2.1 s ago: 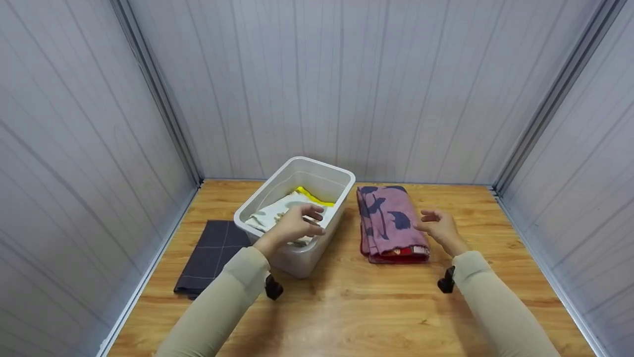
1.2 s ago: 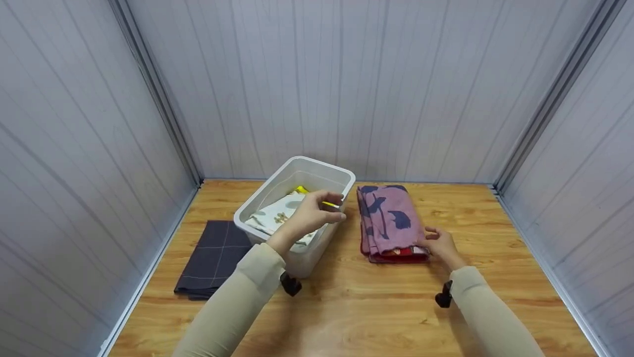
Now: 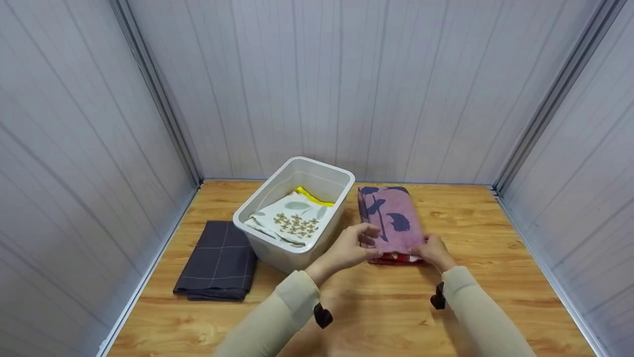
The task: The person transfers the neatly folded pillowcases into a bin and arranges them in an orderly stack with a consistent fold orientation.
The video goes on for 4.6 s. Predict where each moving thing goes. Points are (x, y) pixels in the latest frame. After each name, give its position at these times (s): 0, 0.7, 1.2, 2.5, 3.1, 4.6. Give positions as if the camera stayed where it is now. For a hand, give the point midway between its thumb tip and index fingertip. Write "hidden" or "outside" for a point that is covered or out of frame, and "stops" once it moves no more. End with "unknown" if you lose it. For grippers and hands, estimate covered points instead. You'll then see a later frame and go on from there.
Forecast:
pink leaf-patterned folded pillowcase: (390, 222) (391, 225) (393, 230) (403, 250) stops
left hand: (378, 240) (366, 246) (366, 243) (375, 228) (370, 222) (363, 243)
right hand: (412, 244) (413, 241) (421, 239) (433, 238) (437, 236) (431, 214)

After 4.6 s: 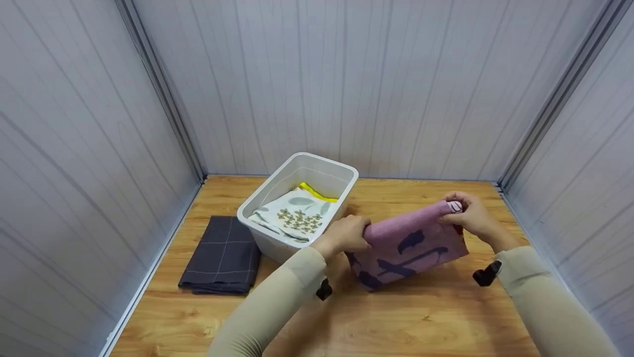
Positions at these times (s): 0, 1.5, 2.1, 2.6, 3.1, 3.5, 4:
pink leaf-patterned folded pillowcase: (406, 247) (397, 241) (397, 233) (400, 225) (402, 221) (410, 208) (405, 195)
left hand: (367, 239) (380, 218) (373, 209) (368, 209) (371, 216) (368, 227) (352, 208)
right hand: (435, 211) (423, 211) (436, 208) (431, 192) (432, 182) (446, 169) (449, 164)

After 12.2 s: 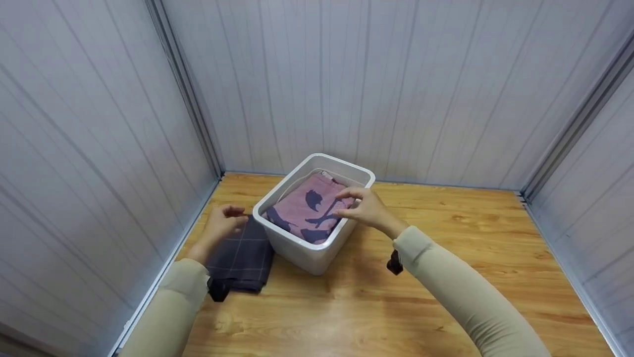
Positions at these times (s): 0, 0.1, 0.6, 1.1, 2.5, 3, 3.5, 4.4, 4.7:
dark gray checked folded pillowcase: (241, 256) (241, 256) (241, 256) (241, 256) (233, 250) (230, 250) (229, 248) (220, 263) (220, 269)
left hand: (243, 214) (243, 218) (247, 241) (252, 249) (263, 255) (253, 253) (238, 254) (210, 256) (206, 259)
right hand: (332, 204) (330, 210) (324, 232) (325, 240) stops

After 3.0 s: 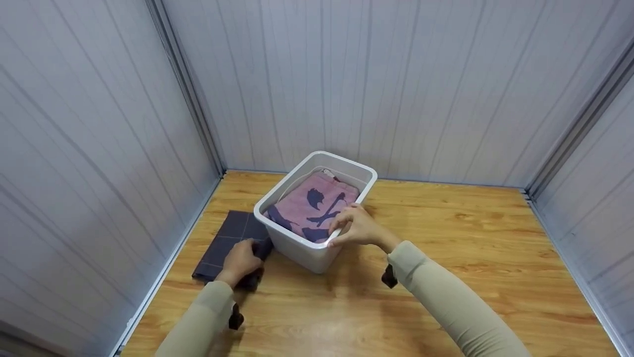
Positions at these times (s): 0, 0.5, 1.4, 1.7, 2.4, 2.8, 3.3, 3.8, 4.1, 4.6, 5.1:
dark gray checked folded pillowcase: (231, 249) (230, 247) (221, 262) (221, 269) (233, 281) (262, 275) (286, 272) (318, 263) (324, 258) (328, 256) (326, 253)
left hand: (255, 252) (239, 252) (211, 255) (207, 258) (218, 261) (241, 254) (260, 251) (287, 242) (303, 240) (310, 234) (311, 229)
right hand: (327, 239) (328, 239) (328, 239) (327, 238) (322, 235) (311, 244) (310, 241) (321, 229) (327, 222) (333, 219) (341, 221)

